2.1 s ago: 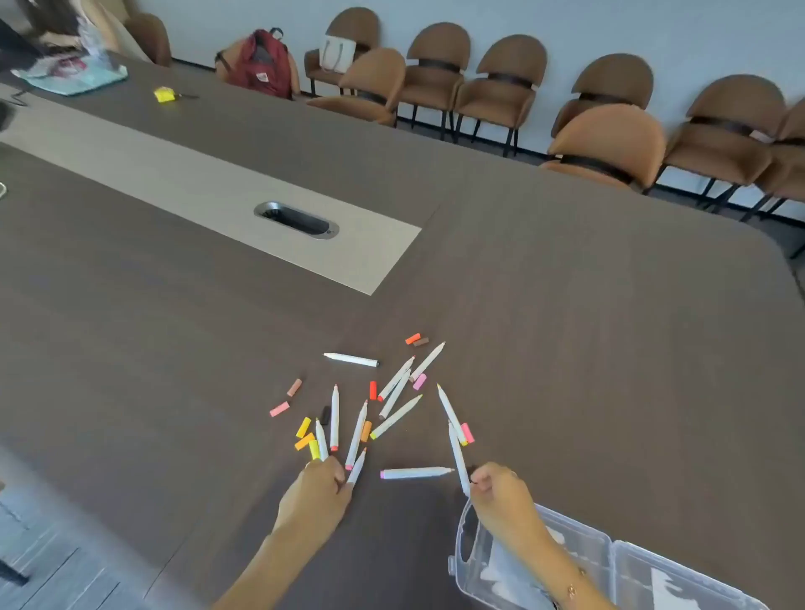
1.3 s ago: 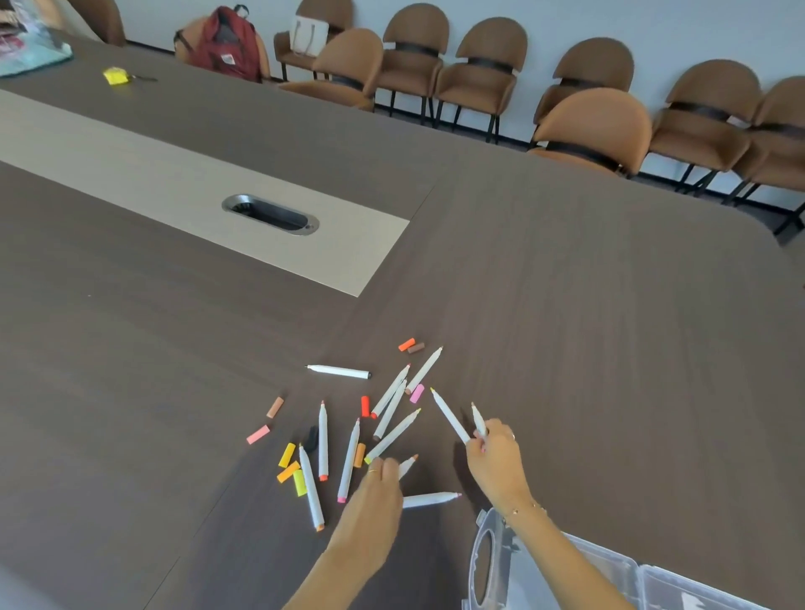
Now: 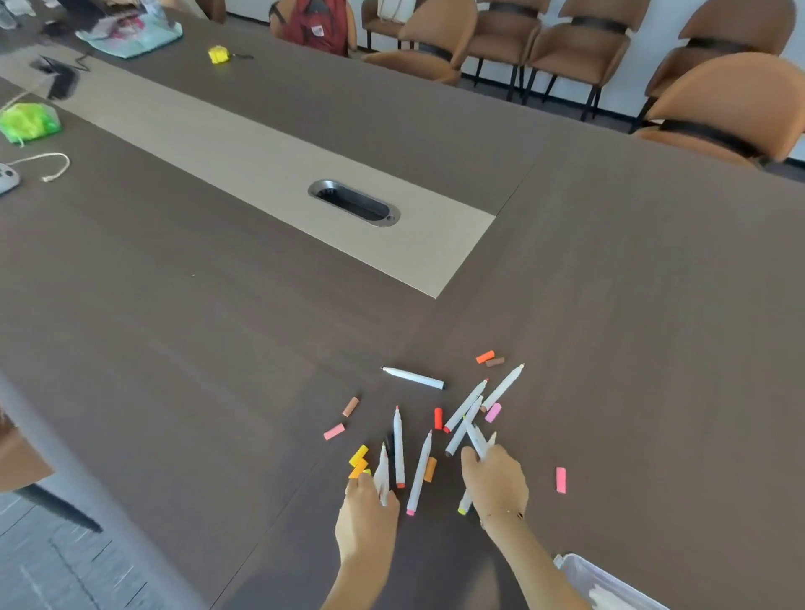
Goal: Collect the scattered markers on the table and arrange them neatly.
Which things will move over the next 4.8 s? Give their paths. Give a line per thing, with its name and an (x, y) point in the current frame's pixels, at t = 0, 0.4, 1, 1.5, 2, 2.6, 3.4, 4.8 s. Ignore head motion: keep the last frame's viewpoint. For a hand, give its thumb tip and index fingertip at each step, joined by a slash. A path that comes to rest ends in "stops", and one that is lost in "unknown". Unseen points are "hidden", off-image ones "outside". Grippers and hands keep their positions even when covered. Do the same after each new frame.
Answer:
bunch of warm-colored markers: hidden (432, 449) (489, 441) (488, 415) (473, 393) (522, 371) (537, 446) (461, 522)
white marker with black end: (415, 379) (415, 379) (415, 379) (415, 379) (415, 379) (432, 374) hidden hidden
white marker with orange end: (384, 473) (371, 454) hidden hidden hidden hidden hidden hidden
white marker with red end: (399, 448) (415, 451) (417, 415) hidden hidden hidden hidden hidden
white marker with pink end: (419, 474) (419, 474) (455, 485) hidden hidden hidden hidden hidden
white marker with coral tip: (379, 478) (379, 454) hidden hidden hidden hidden hidden hidden
left hand: (384, 494)/(377, 482) (388, 475)/(382, 479) (412, 416)/(402, 408) (415, 421)/(403, 422) (397, 371)/(400, 383) (429, 361)/(420, 374) (509, 421)/(507, 433) (459, 499)/(438, 467)
right hand: (474, 451)/(477, 466) (420, 453)/(432, 461) (472, 451)/(469, 465) (471, 416)/(477, 428) (471, 396)/(477, 403) (514, 373)/(521, 382) (517, 431)/(521, 438) (478, 522)/(507, 513)

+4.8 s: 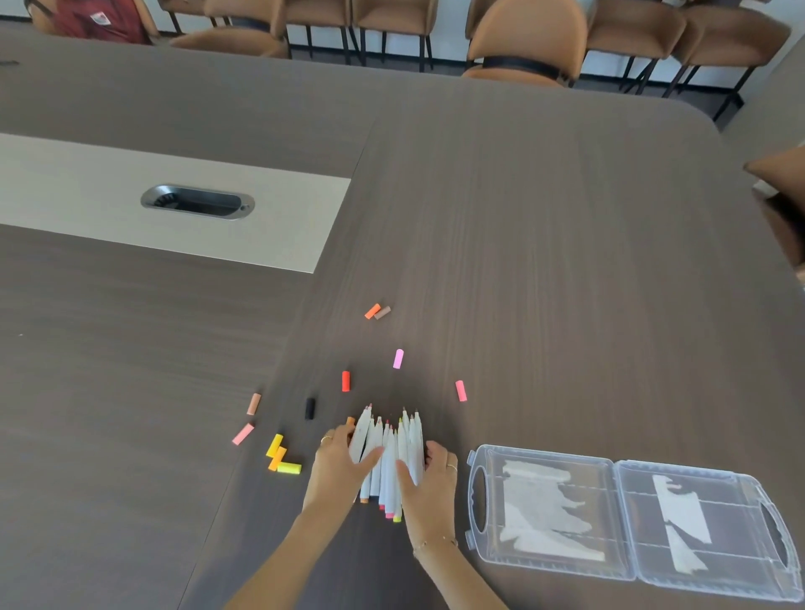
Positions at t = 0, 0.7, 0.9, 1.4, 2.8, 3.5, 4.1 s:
bunch of warm-colored markers: (387, 462) (381, 459) (377, 464) (379, 457) (372, 452) stops
left hand: (380, 443)/(356, 424) (375, 499)/(373, 447) (371, 503)/(374, 451) (386, 502)/(387, 443) (341, 405)/(332, 403) (328, 366)/(322, 365) (285, 365)/(296, 347)
right hand: (399, 454)/(424, 436) (380, 517)/(395, 455) (371, 526)/(388, 466) (386, 481)/(403, 444) (390, 348)/(406, 352) (398, 319)/(398, 314) (387, 322)/(399, 319)

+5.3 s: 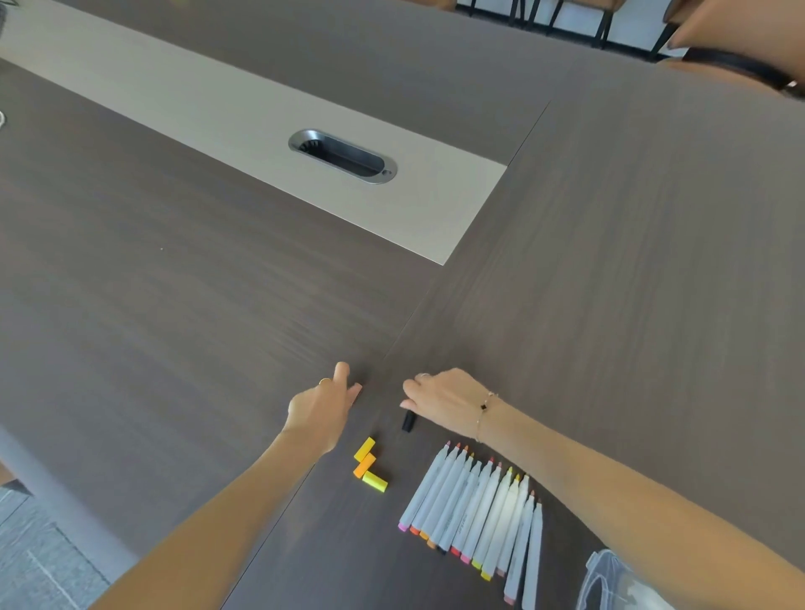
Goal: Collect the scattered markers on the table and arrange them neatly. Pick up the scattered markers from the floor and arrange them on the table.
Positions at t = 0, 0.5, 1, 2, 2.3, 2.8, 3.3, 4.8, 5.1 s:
bright orange marker cap: (504, 330) (504, 330) (504, 330) (504, 330) (504, 330) (504, 330) (522, 410) hidden outside
dark brown marker cap: (515, 336) (515, 336) (515, 336) (515, 336) (515, 336) (515, 336) (516, 392) hidden hidden
lilac pink marker cap: hidden hidden hidden (533, 421) (533, 421) (533, 421) (531, 420) hidden outside
hot pink marker cap: (539, 432) (539, 432) (539, 432) (539, 432) (539, 432) (539, 432) (537, 431) hidden outside
black marker cap: (409, 420) hidden hidden (518, 430) (518, 430) (518, 430) (518, 428) hidden outside
yellow marker cap: (365, 449) (365, 449) (366, 446) (368, 440) (414, 424) (490, 397) (492, 399) hidden hidden
amber marker cap: (365, 465) (365, 465) (364, 460) (362, 449) (387, 439) (430, 422) (475, 405) (462, 423) (462, 423)
lime yellow marker cap: (375, 482) (375, 482) (372, 480) (368, 478) (437, 457) (553, 423) hidden hidden outside
left hand: (341, 395)/(342, 370) (347, 405)/(350, 376) (490, 391)/(481, 382) (374, 457)/(368, 436) (383, 399)/(376, 397) (491, 403)/(496, 388) (497, 418)/(499, 388) (299, 542)/(327, 541) outside
right hand: (418, 413)/(431, 402) (390, 416)/(401, 396) (519, 397)/(531, 410) (364, 523)/(382, 488) (394, 495)/(402, 475) (551, 415)/(557, 410) (515, 434)/(528, 382) (527, 499)/(502, 499) outside

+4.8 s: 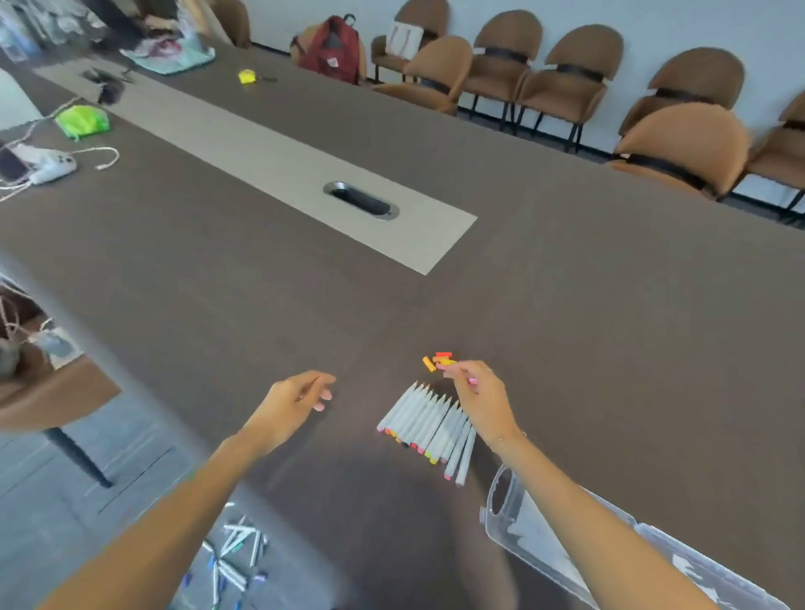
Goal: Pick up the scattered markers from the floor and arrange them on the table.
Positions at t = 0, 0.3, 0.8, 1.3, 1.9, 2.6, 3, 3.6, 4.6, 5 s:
bunch of cool-colored markers: (234, 557) (234, 557) (234, 557) (234, 557) (234, 557) (234, 557) (235, 526) (256, 531) (220, 540) (247, 511)
left hand: (322, 380)/(337, 384) (162, 473)/(187, 464) outside outside outside (233, 575)/(232, 581) (221, 581)/(221, 577) (217, 567)/(217, 571) (152, 607)/outside (164, 594)/(161, 608)
right hand: (454, 371)/(440, 374) (299, 421)/(287, 429) (94, 603)/outside (222, 600)/(228, 603) (265, 525)/(270, 533) (260, 513)/(264, 512) (236, 531)/(241, 524) (251, 543)/(258, 545) (214, 545)/(219, 541) (236, 520)/(243, 524)

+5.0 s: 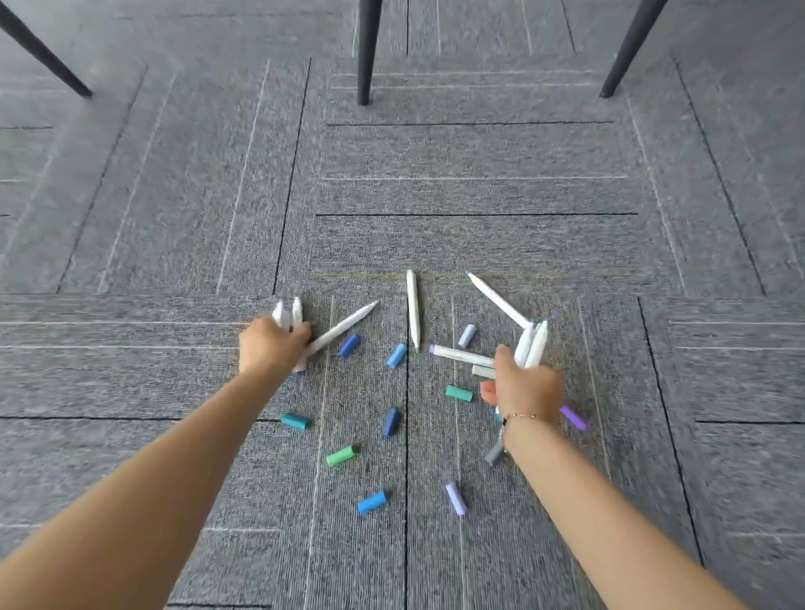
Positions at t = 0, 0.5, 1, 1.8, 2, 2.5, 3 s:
bunch of cool-colored markers: (530, 350) (494, 351) (488, 346) (480, 292) (480, 297) (589, 295) (583, 303)
left hand: (309, 327)/(291, 342) (367, 320)/(337, 312) (339, 319)/(329, 333) (371, 298)/(367, 275) (407, 296)/(423, 284) (406, 313)/(417, 289) (409, 315)/(391, 306)
right hand: (502, 345)/(499, 362) (461, 331)/(461, 363) (446, 344)/(455, 361) (490, 303)/(500, 283) (496, 313)/(508, 296) (574, 308)/(579, 294) (568, 310)/(567, 313)

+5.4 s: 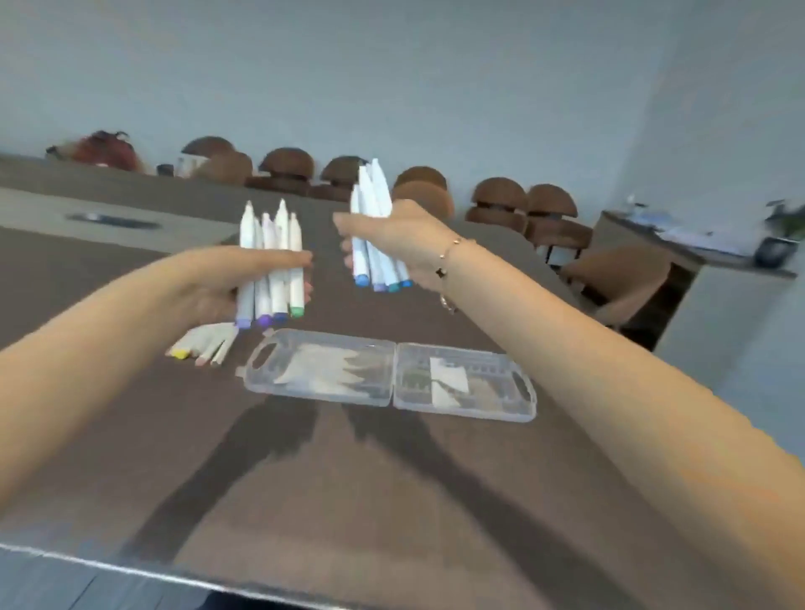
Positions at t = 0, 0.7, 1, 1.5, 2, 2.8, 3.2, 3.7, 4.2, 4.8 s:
bunch of cool-colored markers: (376, 226) (499, 328) (476, 329) (471, 329) (474, 325) (476, 324) (481, 324) (479, 326) (465, 321) hidden
left hand: (310, 258)/(308, 273) (475, 319)/(449, 324) (468, 317)/(450, 323) (453, 312)/(433, 322) (475, 327)/(485, 312) (478, 348)/(487, 313) (481, 341)/(491, 315) (478, 343)/(484, 315) (419, 283)/(421, 291) unknown
right hand: (335, 224)/(350, 241) (482, 315)/(502, 321) (478, 318)/(495, 323) (494, 322)/(503, 323) (482, 332)/(478, 315) (492, 345)/(484, 315) (492, 341)/(486, 314) (495, 341)/(487, 319) (431, 295)/(424, 299) outside

